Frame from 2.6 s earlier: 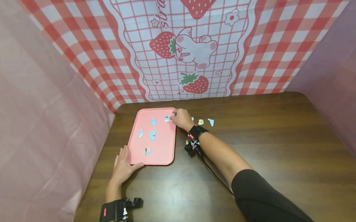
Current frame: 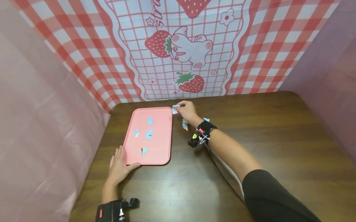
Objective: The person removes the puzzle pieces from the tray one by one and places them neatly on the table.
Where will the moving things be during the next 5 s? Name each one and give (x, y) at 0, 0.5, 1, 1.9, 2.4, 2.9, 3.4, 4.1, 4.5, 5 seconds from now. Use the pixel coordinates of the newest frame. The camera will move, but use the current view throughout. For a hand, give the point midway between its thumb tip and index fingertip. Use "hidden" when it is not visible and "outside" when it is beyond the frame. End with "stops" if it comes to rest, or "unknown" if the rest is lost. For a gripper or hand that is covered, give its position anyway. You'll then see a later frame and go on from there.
blue and white puzzle piece with a dark mark: (175, 109) (190, 107) (203, 109) (219, 119) stops
right hand: (179, 107) (193, 106) (207, 108) (222, 115) (223, 117) (224, 117) (224, 115) (208, 113) (191, 114) (176, 116)

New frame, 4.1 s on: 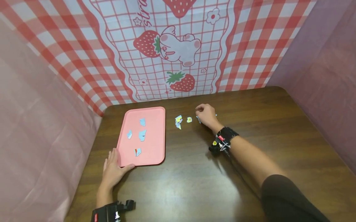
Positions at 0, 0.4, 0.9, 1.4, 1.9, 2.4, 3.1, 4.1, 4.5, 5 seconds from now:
right hand: (200, 111) (184, 112) (168, 115) (159, 120) (155, 125) (150, 129) (147, 134) (146, 134) (146, 133) (145, 130)

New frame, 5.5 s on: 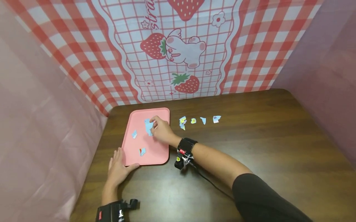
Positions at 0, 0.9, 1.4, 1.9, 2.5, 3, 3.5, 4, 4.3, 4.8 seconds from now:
large light blue puzzle piece: (149, 128) (174, 127) (180, 137) (184, 138) stops
right hand: (155, 125) (180, 124) (185, 133) (189, 135) (189, 136) (188, 133) (179, 131) (165, 135) (154, 142) (147, 149)

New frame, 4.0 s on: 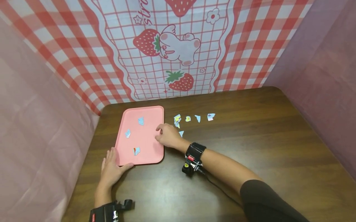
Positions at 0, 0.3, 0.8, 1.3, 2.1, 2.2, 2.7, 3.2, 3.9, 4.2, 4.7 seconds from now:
blue puzzle piece with a red stripe: (137, 151) (137, 151) (137, 151) (136, 151) (137, 150) (138, 149) (146, 142) (162, 135) (186, 130) (190, 132) (190, 132)
right hand: (160, 133) (149, 140) (141, 149) (140, 153) (142, 149) (142, 149) (151, 140) (166, 133) (190, 128) (193, 130) (196, 130)

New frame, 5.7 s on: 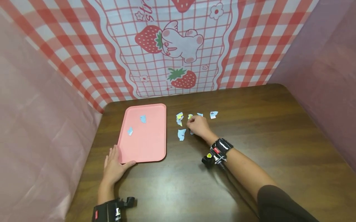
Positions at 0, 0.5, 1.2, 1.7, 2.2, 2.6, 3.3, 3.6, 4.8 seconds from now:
plain light blue puzzle piece: (143, 119) (143, 119) (143, 119) (143, 119) (143, 119) (143, 119) (143, 119) (143, 119) (157, 121)
right hand: (191, 124) (172, 118) (163, 119) (158, 120) (154, 119) (152, 119) (149, 117) (148, 117) (163, 117)

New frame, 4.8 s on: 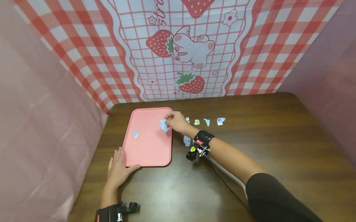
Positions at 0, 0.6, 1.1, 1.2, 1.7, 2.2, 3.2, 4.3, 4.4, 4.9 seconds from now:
plain light blue puzzle piece: (164, 125) (201, 128) (211, 132) (212, 133) stops
right hand: (169, 121) (206, 124) (216, 129) (217, 130) (217, 132) (217, 131) (172, 127) (148, 131) (146, 132) (140, 133)

